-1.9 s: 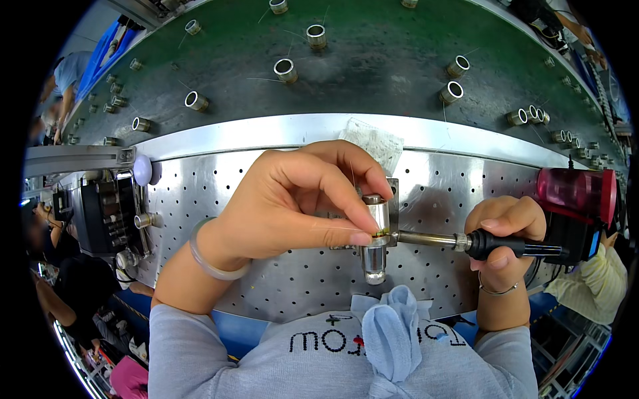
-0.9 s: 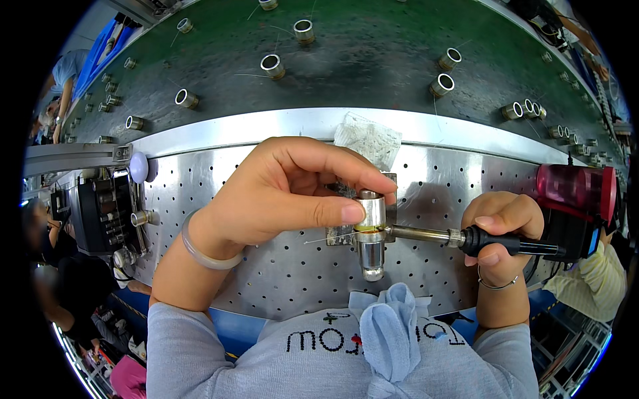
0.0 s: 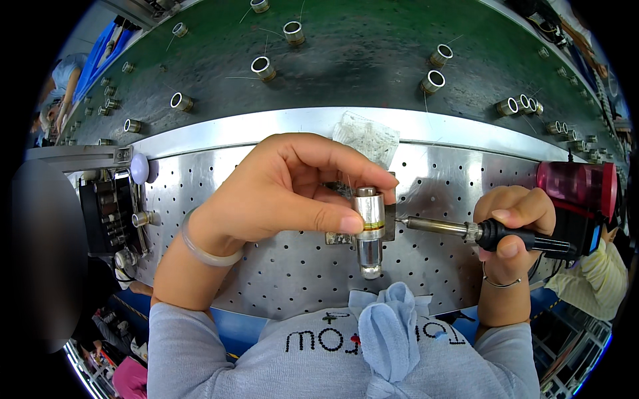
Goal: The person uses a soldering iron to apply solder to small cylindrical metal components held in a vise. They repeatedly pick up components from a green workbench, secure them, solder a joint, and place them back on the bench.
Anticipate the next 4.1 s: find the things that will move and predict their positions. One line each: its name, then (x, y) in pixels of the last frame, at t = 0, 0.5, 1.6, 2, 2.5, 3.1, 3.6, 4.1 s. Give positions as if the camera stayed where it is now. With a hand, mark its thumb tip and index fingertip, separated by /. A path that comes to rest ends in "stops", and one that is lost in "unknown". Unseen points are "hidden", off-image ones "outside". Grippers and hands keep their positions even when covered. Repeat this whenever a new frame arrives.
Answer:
black-handled soldering iron: (489, 234) (482, 238) (482, 242) (488, 239) (503, 228) (505, 215) (501, 208) (504, 206)
small metal cylinder with wire leads: (368, 211) (373, 211) (379, 211) (381, 211) (381, 210) (167, 66) (158, 71) (158, 71)
small metal cylinder with wire leads: (264, 68) (264, 68) (264, 68) (264, 68) (264, 68) (264, 68) (226, 85) hidden
small metal cylinder with wire leads: (294, 33) (294, 33) (294, 33) (294, 33) (294, 33) (294, 33) (294, 33) (334, 57)
left hand: (361, 233)/(385, 174) (360, 229)/(382, 185) (369, 228)/(391, 185) (373, 235)/(394, 186) (374, 230)/(398, 180) (183, 66)/(174, 53) (253, 99)/(242, 71) (318, 71)/(325, 47)
right hand: (494, 253)/(504, 217) (483, 261)/(496, 220) (475, 262)/(494, 225) (485, 258)/(502, 219) (517, 237)/(516, 210) (522, 219)/(518, 200) (517, 210)/(511, 196) (515, 207)/(511, 194)

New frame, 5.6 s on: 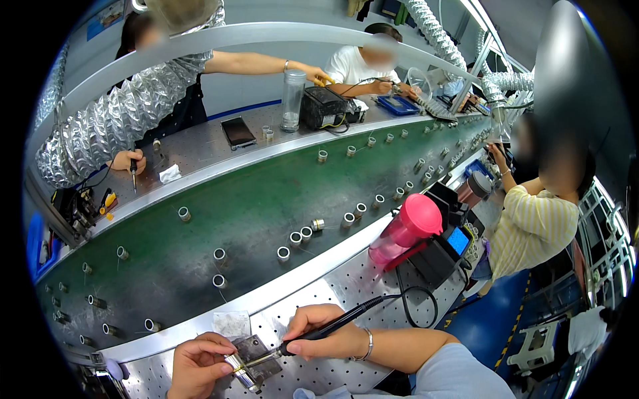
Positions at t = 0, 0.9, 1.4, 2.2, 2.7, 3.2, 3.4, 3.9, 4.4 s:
black-handled soldering iron: (295, 345) (295, 341) (298, 340) (298, 338) (298, 338) (302, 334) (303, 330) stops
small metal cylinder with wire leads: (236, 363) (232, 352) (231, 350) (232, 348) (233, 347) (237, 346) (237, 346) (243, 344) (243, 343)
left hand: (238, 370)/(232, 350) (237, 362)/(232, 349) (239, 365)/(232, 356) (241, 365)/(233, 355) (235, 351)/(239, 331) (241, 356)/(242, 328) (241, 354)/(241, 321) (246, 355)/(250, 332) (245, 352)/(250, 331)
right hand: (294, 350)/(292, 342) (297, 348)/(298, 329) (302, 350)/(299, 330) (301, 347)/(300, 327) (301, 346)/(299, 328) (304, 341)/(305, 322) (306, 333)/(309, 316) (306, 333)/(307, 315) (312, 335)/(312, 315)

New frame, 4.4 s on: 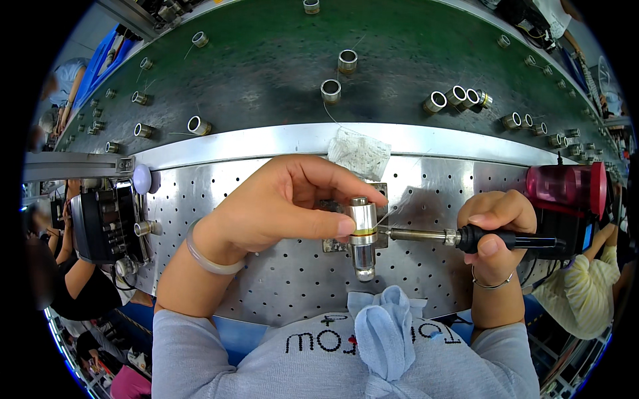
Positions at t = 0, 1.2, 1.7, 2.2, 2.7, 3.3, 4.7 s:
black-handled soldering iron: (469, 238) (468, 238) (472, 235) (484, 222) (486, 212) (486, 219) (466, 246)
small metal cylinder with wire leads: (362, 218) (366, 219) (370, 218) (161, 72) (162, 84) stops
small metal cylinder with wire leads: (347, 62) (347, 62) (347, 62) (347, 62) (330, 51) (376, 215) (374, 217)
left hand: (355, 234)/(374, 197) (361, 238)/(379, 200) (364, 233)/(384, 197) (176, 78)/(169, 66) (324, 68)/(322, 43) (359, 211)/(382, 184) (361, 243)/(361, 228)
right hand: (474, 256)/(484, 223) (468, 255)/(481, 222) (478, 244)/(486, 219) (499, 226)/(498, 206) (495, 211)/(496, 200) (495, 220)/(497, 206) (460, 262)/(477, 231)

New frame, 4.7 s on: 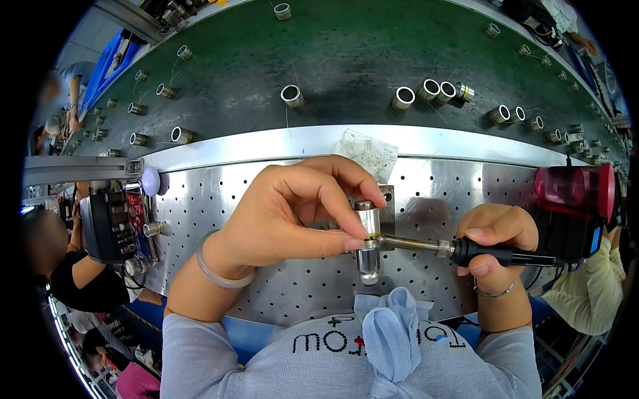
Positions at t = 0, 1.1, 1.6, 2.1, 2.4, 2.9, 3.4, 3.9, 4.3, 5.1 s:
black-handled soldering iron: (464, 251) (467, 250) (475, 241) (471, 241) (473, 242) (467, 239) (465, 247) (467, 241) (494, 224) (491, 211)
small metal cylinder with wire leads: (367, 222) (369, 221) (367, 221) (366, 220) (366, 219) (367, 218) (367, 218) (367, 215) (359, 177) (184, 81)
left hand: (357, 248)/(356, 233) (364, 243)/(387, 182) (352, 239)/(376, 189) (361, 242)/(379, 200) (360, 238)/(379, 196) (361, 234)/(380, 197) (360, 234)/(379, 197) (365, 233)/(384, 194) (348, 189)/(371, 142) (366, 99)/(363, 63)
right hand: (458, 267)/(476, 236) (464, 264)/(483, 234) (480, 256)/(492, 224) (471, 258)/(486, 227) (474, 257)/(487, 224) (467, 256)/(478, 223) (462, 264)/(477, 231) (466, 258)/(481, 226) (505, 225)/(506, 207) (496, 211)/(500, 197)

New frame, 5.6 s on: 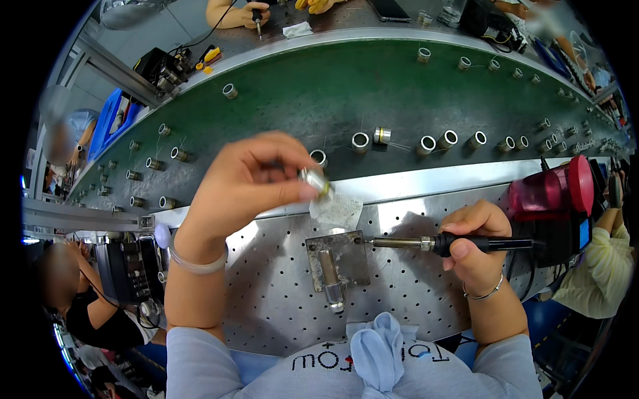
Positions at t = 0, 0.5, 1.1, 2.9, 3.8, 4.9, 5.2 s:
black-handled soldering iron: (445, 244) (435, 259) (427, 265) (426, 269) (435, 273) (444, 265) (442, 266)
small metal cylinder with wire leads: (316, 183) (328, 260) (328, 262) (334, 262) (340, 261) (349, 260) (354, 260)
left hand: (310, 190)/(312, 168) (318, 255)/(336, 238) (321, 268)/(343, 213) (330, 281)/(330, 269) (341, 279)/(357, 236) (349, 276)/(366, 242) (352, 276)/(368, 241)
right hand: (448, 245)/(456, 230) (438, 262)/(447, 244) (430, 272)/(441, 250) (426, 285)/(435, 254) (434, 283)/(446, 258) (445, 278)/(455, 249) (443, 280)/(452, 250)

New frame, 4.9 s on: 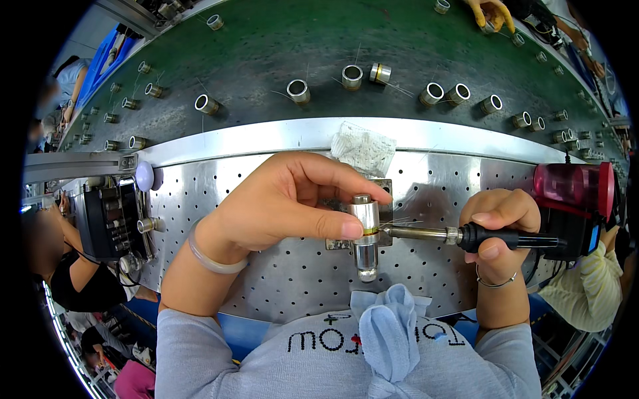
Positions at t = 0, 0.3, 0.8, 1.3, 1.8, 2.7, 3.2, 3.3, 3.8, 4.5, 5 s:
black-handled soldering iron: (471, 237) (468, 239) (473, 241) (469, 242) (476, 238) (476, 233) (494, 210) (493, 208) (488, 209) (483, 229) (477, 236)
small metal cylinder with wire leads: (363, 217) (369, 217) (369, 217) (372, 216) (372, 215) (378, 213) (168, 64) (173, 72) stops
small metal cylinder with wire leads: (351, 77) (351, 77) (351, 77) (351, 77) (351, 77) (351, 77) (351, 77) (351, 77) (322, 65) (382, 212) (384, 213)
left hand: (358, 238)/(380, 195) (362, 238)/(382, 195) (360, 237)/(380, 189) (363, 234)/(381, 188) (369, 232)/(384, 190) (372, 230)/(391, 187) (184, 68)/(174, 59) (180, 71)/(169, 62) (321, 88)/(315, 66) (370, 223)/(389, 155) (371, 228)/(391, 170)
right hand: (471, 254)/(485, 221) (466, 255)/(482, 222) (468, 258)/(484, 226) (464, 260)/(480, 225) (468, 258)/(484, 225) (478, 245)/(488, 218) (508, 213)/(507, 195) (504, 212)/(505, 195) (497, 209)/(499, 195) (488, 232)/(496, 213) (480, 246)/(490, 220)

